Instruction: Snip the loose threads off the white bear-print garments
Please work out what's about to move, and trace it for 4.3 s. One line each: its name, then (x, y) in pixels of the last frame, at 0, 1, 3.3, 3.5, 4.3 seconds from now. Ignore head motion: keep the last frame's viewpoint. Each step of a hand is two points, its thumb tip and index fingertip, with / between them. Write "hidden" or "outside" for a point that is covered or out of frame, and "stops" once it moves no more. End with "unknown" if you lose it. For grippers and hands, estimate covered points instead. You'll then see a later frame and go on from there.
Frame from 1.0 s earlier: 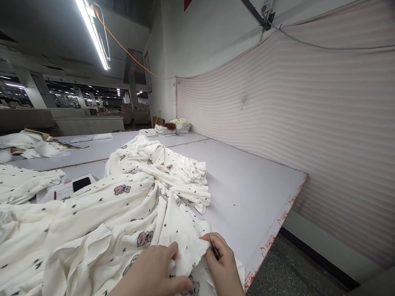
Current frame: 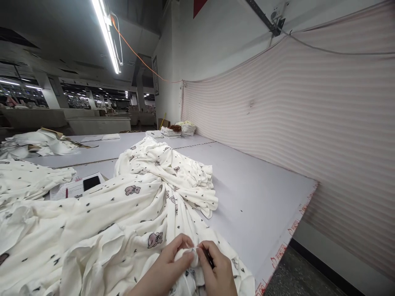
white bear-print garment: (184, 251) (183, 254) (116, 234) (118, 240) hidden
left hand: (193, 252)/(195, 251) (192, 253)/(191, 250) (140, 247)/(146, 242) (182, 218)/(180, 214) unknown

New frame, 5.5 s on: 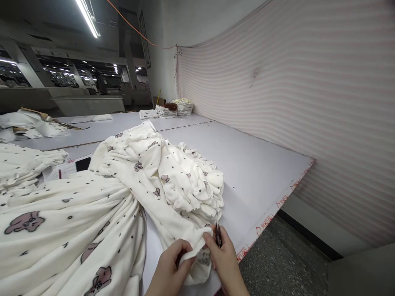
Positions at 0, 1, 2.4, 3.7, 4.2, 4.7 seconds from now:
black thread snips: hidden (204, 261) (206, 201) (186, 214) (185, 220) (188, 226)
white bear-print garment: (157, 201) (152, 210) (156, 182) (148, 184) (149, 185) (151, 187)
left hand: (193, 255)/(193, 257) (184, 254)/(183, 259) (172, 209)/(172, 211) (163, 219)/(166, 223) (171, 220)/(174, 221) (175, 219)/(176, 223)

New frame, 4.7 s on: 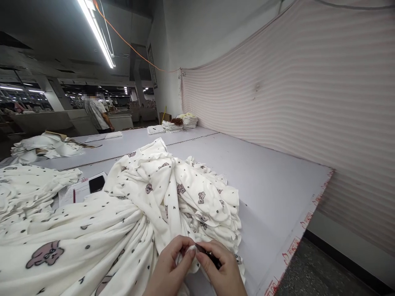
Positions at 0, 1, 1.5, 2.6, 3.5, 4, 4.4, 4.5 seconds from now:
black thread snips: (209, 256) (217, 265) (221, 270) (199, 252) (192, 239) (221, 208) (233, 219) (229, 226)
white bear-print garment: (167, 210) (169, 214) (168, 215) (161, 213) (160, 213) (150, 203) (142, 195) (142, 195)
white bear-print garment: hidden hidden hidden hidden hidden (192, 211) (201, 217) (199, 220)
left hand: (194, 247)/(195, 251) (194, 264)/(191, 272) (187, 270)/(191, 275) (185, 252)/(187, 248) (174, 245)/(174, 250) unknown

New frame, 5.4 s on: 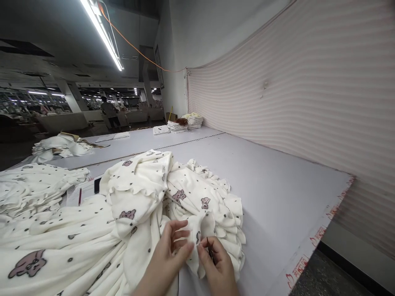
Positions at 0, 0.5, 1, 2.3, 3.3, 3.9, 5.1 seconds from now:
black thread snips: (210, 252) (215, 249) (212, 257) (224, 242) hidden (229, 249) (215, 257)
white bear-print garment: (194, 234) (192, 236) (190, 236) (195, 240) (193, 220) (190, 222) (183, 216)
left hand: (192, 239)/(186, 227) (196, 246)/(199, 252) (195, 244)/(197, 242) (197, 249)/(201, 251) (189, 234)/(184, 239) (201, 260)/(201, 243) (202, 243)/(203, 246)
right hand: (199, 244)/(198, 251) (203, 242)/(203, 253) (203, 255)/(200, 248) (216, 238)/(211, 240) unknown

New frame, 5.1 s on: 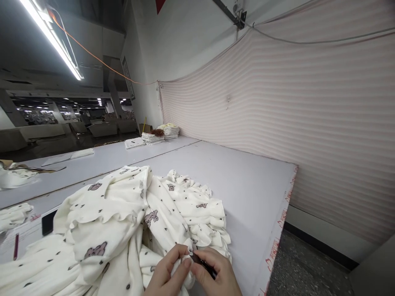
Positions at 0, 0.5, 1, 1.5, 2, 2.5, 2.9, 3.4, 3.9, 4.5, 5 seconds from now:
black thread snips: (204, 265) (205, 263) (228, 243) (212, 230) (214, 231) (206, 260) (197, 258) (194, 248) (192, 254) (195, 254) (197, 256)
white bear-print garment: (168, 232) (164, 235) (160, 239) hidden hidden hidden hidden hidden hidden hidden hidden
white bear-print garment: hidden hidden (200, 227) (187, 234) (180, 234) (178, 237) (174, 234) stops
right hand: (192, 265)/(188, 258) (195, 260)/(190, 265) (216, 236)/(214, 231) (203, 224)/(206, 237) (203, 227)/(210, 238) (200, 261)/(192, 256) (186, 257)/(185, 246) (187, 242)/(185, 244) (182, 252)/(179, 250) (190, 255)/(187, 242) (192, 253)/(189, 243)

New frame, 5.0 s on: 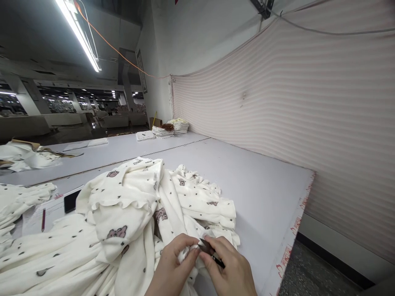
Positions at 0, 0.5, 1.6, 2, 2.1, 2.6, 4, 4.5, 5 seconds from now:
black thread snips: (211, 252) (221, 230) (240, 213) (236, 227) (233, 234) (227, 231) (210, 241) (234, 224) (238, 215)
white bear-print garment: (186, 229) (189, 240) (205, 208) (206, 209) (207, 213) (199, 220) (189, 220) (191, 228) (151, 226)
left hand: (198, 246)/(200, 247) (191, 240)/(193, 241) (206, 234)/(205, 228) (209, 225)/(212, 216) (206, 228)/(208, 217) (198, 236)/(202, 238) (200, 229)/(201, 238) (188, 230)/(183, 225) (142, 212)/(136, 219)
right hand: (206, 249)/(202, 238) (209, 228)/(206, 236) (232, 207)/(229, 217) (224, 221)/(223, 215) (221, 226)/(219, 213) (227, 231)/(221, 227) (202, 239)/(197, 231) (226, 219)/(223, 227) (233, 214)/(232, 216)

